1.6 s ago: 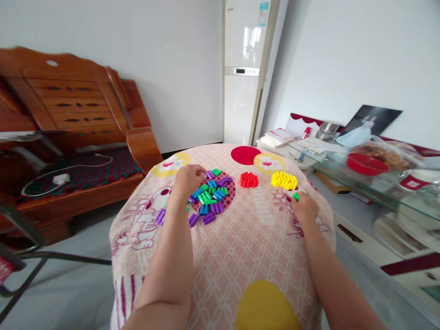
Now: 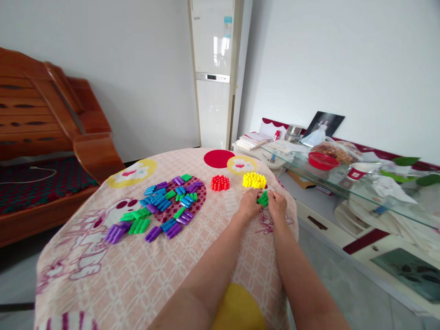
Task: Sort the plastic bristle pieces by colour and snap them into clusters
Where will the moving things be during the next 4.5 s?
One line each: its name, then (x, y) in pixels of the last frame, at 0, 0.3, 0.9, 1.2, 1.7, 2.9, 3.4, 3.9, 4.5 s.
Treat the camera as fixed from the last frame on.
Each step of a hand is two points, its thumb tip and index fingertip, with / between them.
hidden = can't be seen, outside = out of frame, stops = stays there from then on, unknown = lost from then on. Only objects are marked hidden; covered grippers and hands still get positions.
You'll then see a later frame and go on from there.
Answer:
green bristle piece: (186, 177) (186, 177) (186, 177) (186, 177) hidden (261, 196) hidden hidden hidden
green bristle piece: (144, 213) (144, 213) (144, 213) (144, 213) (144, 213) (144, 213) (144, 213) (195, 203) (244, 193)
left hand: (260, 204)/(264, 195) (263, 204)/(262, 200) (265, 201)/(265, 193) (251, 195)/(252, 185) (192, 174)/(191, 170) (261, 203)/(263, 191) (189, 188)/(189, 180) (149, 210)/(143, 211) (246, 196)/(246, 193)

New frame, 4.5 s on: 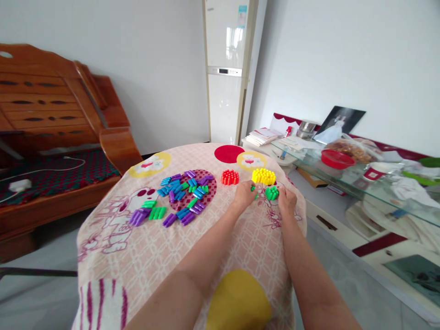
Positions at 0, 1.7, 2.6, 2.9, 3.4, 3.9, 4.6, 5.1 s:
green bristle piece: (157, 214) (160, 211) (258, 185) (269, 188) hidden hidden hidden hidden
green bristle piece: (184, 186) (184, 186) (184, 186) (184, 186) (184, 186) (184, 186) (183, 183) (255, 197)
left hand: (254, 191)/(255, 188) (159, 213)/(163, 207) (255, 185)/(258, 181) (268, 184)/(270, 185) (256, 186)/(258, 184) (177, 190)/(180, 186) (183, 184)/(184, 177) (255, 201)/(259, 197)

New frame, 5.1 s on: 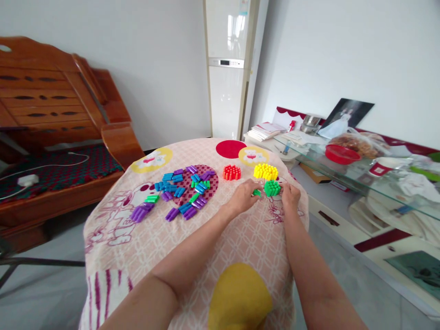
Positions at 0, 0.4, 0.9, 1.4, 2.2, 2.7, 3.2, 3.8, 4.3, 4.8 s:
green bristle piece: (195, 178) (195, 178) (195, 178) (195, 178) (230, 182) (264, 186) hidden hidden hidden hidden
green bristle piece: (195, 184) (195, 184) (195, 184) (195, 184) (195, 184) (195, 184) (195, 184) (204, 175) (262, 178) (264, 181)
left hand: (257, 196)/(261, 192) (272, 197)/(281, 196) (275, 195)/(282, 196) (247, 183)/(252, 178) (231, 187)/(230, 182) (263, 193)/(265, 182) (240, 183)/(243, 174) (205, 177)/(208, 174) (258, 178)/(263, 175) (263, 176)/(266, 176)

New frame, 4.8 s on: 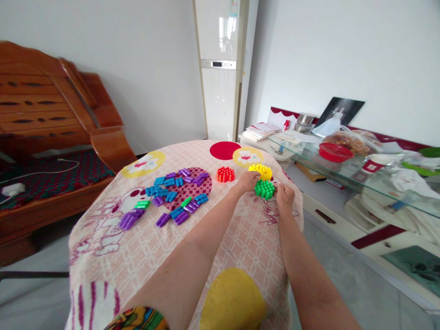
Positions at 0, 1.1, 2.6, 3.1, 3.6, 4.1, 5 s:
green bristle piece: (186, 202) (226, 188) hidden hidden hidden hidden hidden
green bristle piece: (142, 204) (142, 204) hidden (147, 201) (149, 200) (192, 185) (256, 189)
left hand: (257, 177)/(260, 177) (223, 185)/(226, 183) (155, 197)/(150, 195) (153, 205)/(150, 200) (155, 203)/(153, 199) (194, 190)/(196, 184) (247, 192)/(253, 187)

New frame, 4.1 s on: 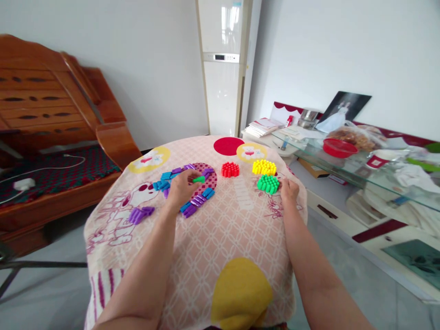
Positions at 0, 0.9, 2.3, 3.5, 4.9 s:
green bristle piece: (199, 180) (261, 184) hidden hidden hidden
blue bristle piece: (208, 193) (208, 193) (219, 187) (235, 182) (232, 184)
blue bristle piece: hidden (165, 177) (165, 177) hidden (229, 184)
left hand: (201, 184)/(201, 178) (252, 186)/(257, 182) (217, 191)/(220, 186) (164, 175)/(168, 171) (231, 192)/(232, 182)
right hand: (285, 178)/(278, 185) (285, 178)/(277, 182) (225, 190)/(219, 182) (236, 186)/(236, 181) (234, 181)/(232, 181)

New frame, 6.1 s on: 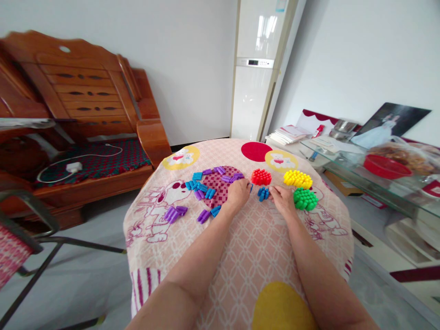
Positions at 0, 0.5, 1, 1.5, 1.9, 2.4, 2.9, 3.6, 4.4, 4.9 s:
blue bristle piece: (197, 176) (197, 176) (197, 176) (203, 175) (235, 181) (253, 192) (254, 191) (255, 192) hidden hidden
blue bristle piece: (190, 185) (190, 185) (190, 185) (190, 185) (190, 185) (190, 185) (190, 185) (193, 182) (244, 189) (248, 186)
left hand: (250, 184)/(249, 188) (255, 187)/(258, 188) (196, 178)/(194, 173) (203, 178)/(199, 173) (231, 181)/(233, 178) (254, 200)/(255, 192) (258, 199)/(255, 187) (192, 186)/(192, 184) (240, 193)/(250, 185) (246, 186)/(251, 182)

